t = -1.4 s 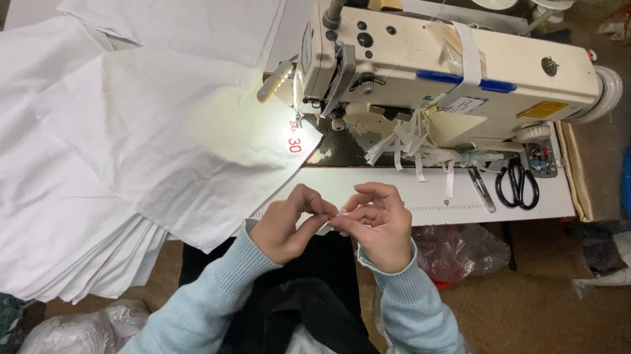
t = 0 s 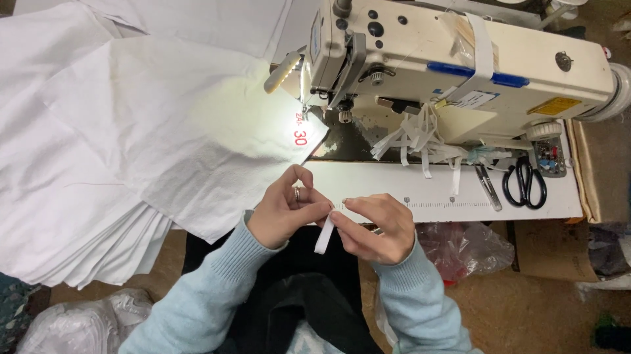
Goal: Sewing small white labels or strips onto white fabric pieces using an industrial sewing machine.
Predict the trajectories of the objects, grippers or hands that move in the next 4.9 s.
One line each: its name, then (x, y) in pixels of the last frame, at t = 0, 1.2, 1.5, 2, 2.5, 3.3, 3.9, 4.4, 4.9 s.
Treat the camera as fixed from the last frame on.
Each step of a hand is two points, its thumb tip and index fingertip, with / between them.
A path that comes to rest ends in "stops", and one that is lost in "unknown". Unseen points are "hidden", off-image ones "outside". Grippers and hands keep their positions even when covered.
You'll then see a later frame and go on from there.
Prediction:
white cloth marked 30: (187, 130) (174, 123) (174, 122) (174, 122) (171, 123) (175, 119) (172, 121) (170, 124) (186, 129)
small white fabric strip: (325, 233) (317, 132) (316, 132) hidden hidden hidden hidden hidden hidden
left hand: (328, 207)/(310, 188) (305, 145)/(307, 135) (304, 145)/(308, 135) (305, 146)/(310, 133) (296, 146)/(302, 128) (296, 134)/(299, 121) (297, 133)/(298, 120) (296, 134)/(299, 121) (99, 87)/(63, 65)
right hand: (341, 225)/(334, 218) (320, 130)/(322, 130) (320, 132)/(322, 132) (317, 132)/(325, 141) (313, 140)/(311, 129) (318, 122)/(311, 116) (327, 104)/(316, 112) (322, 126)/(321, 125) (214, 238)/(207, 218)

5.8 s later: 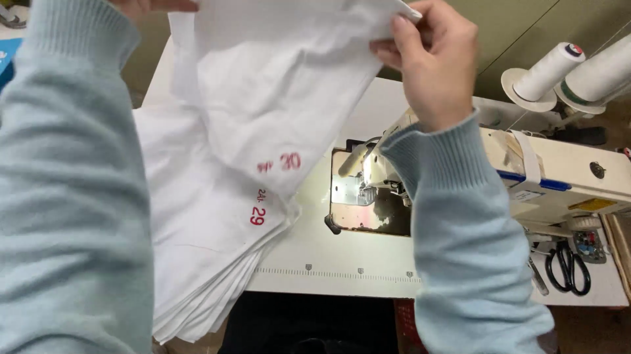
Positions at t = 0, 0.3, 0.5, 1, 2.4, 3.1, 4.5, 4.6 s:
white cloth marked 30: (281, 79) (327, 5) (275, 37) (271, 90) (316, 131) stops
white cloth marked 29: (192, 211) (192, 211) (192, 211) (192, 211) (194, 241) (253, 217) (266, 218) (266, 218)
small white fabric strip: hidden hidden (368, 46) (359, 67) (359, 67) (359, 67) hidden hidden
small white fabric strip: hidden hidden hidden hidden hidden hidden (462, 254) (449, 257)
right hand: (397, 24)/(393, 25) (378, 14)/(368, 10) (331, 103)/(322, 96) (278, 175)/(280, 171) (294, 221)/(297, 219) (367, 207)/(368, 204) (470, 241)/(468, 238) (465, 240)/(465, 234)

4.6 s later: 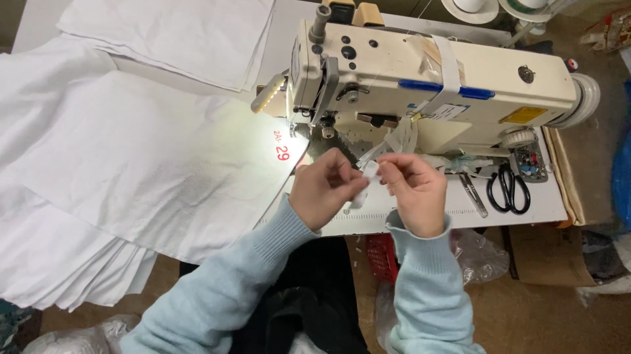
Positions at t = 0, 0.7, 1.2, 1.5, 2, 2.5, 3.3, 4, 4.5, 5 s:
white cloth marked 29: (158, 162) (158, 162) (158, 162) (158, 162) (158, 162) (158, 162) (138, 154) (141, 148) (139, 145) (137, 143)
small white fabric strip: (365, 183) (309, 194) (299, 195) (295, 202) (286, 223) (297, 194) (286, 143) hidden hidden hidden
left hand: (366, 183)/(347, 179) (314, 184)/(292, 181) (307, 193)/(285, 187) (306, 195)/(280, 186) (301, 203)/(280, 186) (299, 180)/(290, 183) (291, 165)/(294, 153) (287, 154)/(293, 138) (284, 151)/(291, 139) (281, 141)/(286, 136)
right hand: (382, 164)/(384, 158) (317, 201)/(318, 207) (310, 195)/(309, 204) (314, 196)/(322, 181) (313, 203)/(306, 208) (311, 184)/(310, 181) (299, 150)/(299, 148) (296, 152)/(293, 141) (309, 136)/(300, 135) (321, 123)/(317, 121)

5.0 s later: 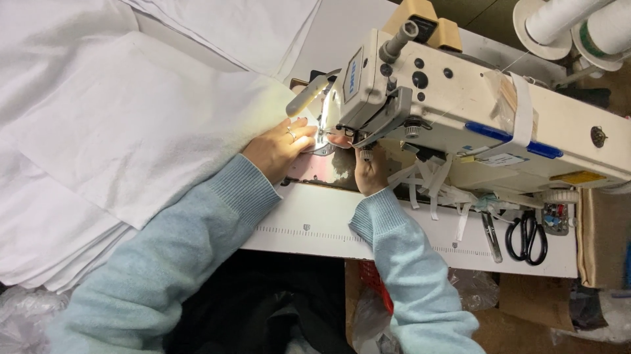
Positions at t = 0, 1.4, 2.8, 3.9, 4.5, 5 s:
white cloth marked 29: (153, 126) (159, 154) outside (223, 17) stops
white cloth marked 28: (30, 182) (30, 182) (30, 182) (122, 199) (148, 145) (146, 141)
left hand: (307, 146)/(312, 141) (99, 120)/(40, 90) outside (219, 121)/(221, 114) (308, 162)/(311, 140) (304, 160)/(312, 132)
right hand: (355, 136)/(349, 131) (199, 273)/(199, 248) (272, 72)/(269, 51) (253, 165)/(255, 163) (323, 152)/(323, 150) (326, 148)/(324, 143)

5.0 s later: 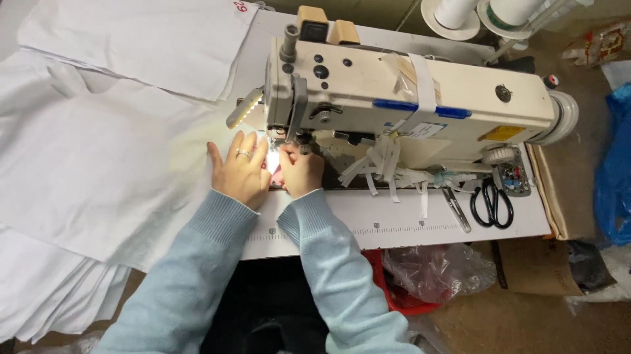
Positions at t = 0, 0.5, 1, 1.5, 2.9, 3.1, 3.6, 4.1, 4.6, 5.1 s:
white cloth marked 28: (108, 177) (132, 173) (133, 178) (133, 178) (133, 178) (133, 178) (133, 178) (133, 178) (133, 178) (125, 172)
small white fabric strip: hidden hidden (341, 197) (302, 200) (284, 211) (283, 211) (281, 213) (277, 234) (279, 214) (288, 162)
left hand: (263, 168)/(267, 142) (254, 223)/(252, 193) (327, 204)/(321, 207) (300, 189)/(281, 195) (278, 211)/(252, 199) (277, 212)/(252, 202) (276, 211)/(250, 200) (274, 221)/(254, 202) (273, 200)/(254, 199) (274, 165)/(272, 154)
right hand: (282, 154)/(280, 150) (375, 168)/(389, 169) (348, 212)/(352, 211) (316, 237)/(315, 235) (284, 211)/(287, 222) (282, 211)/(286, 222) (282, 212)/(288, 214) (282, 219)/(281, 218) (286, 204)/(281, 196) (294, 157)/(294, 155)

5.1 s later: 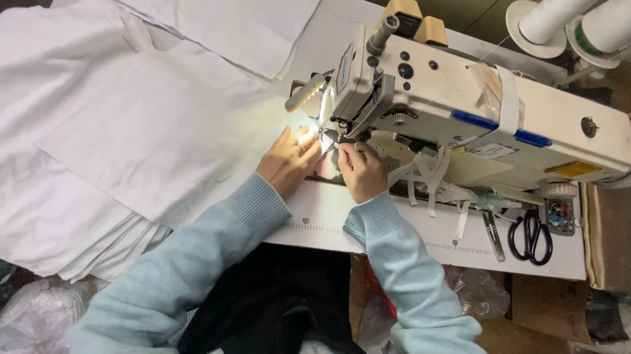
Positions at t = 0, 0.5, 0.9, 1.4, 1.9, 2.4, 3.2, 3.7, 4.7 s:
white cloth marked 28: (173, 133) (170, 128) (171, 128) (168, 126) (166, 126) (167, 125) (193, 134) (167, 132) outside
small white fabric strip: (334, 153) (320, 145) hidden hidden hidden hidden (333, 130) stops
left hand: (319, 154)/(319, 142) (310, 168)/(315, 154) (311, 164)/(318, 150) (309, 155)/(317, 141) (304, 154)/(314, 142) (305, 149)/(315, 135) (188, 132)/(182, 115) (116, 126)/(84, 105) outside
right hand: (340, 149)/(341, 147) (323, 151)/(324, 144) (328, 154)/(326, 147) (326, 154)/(321, 144) (333, 143)/(326, 140) (344, 131)/(328, 137) (248, 246)/(250, 215) (204, 236)/(203, 225) outside

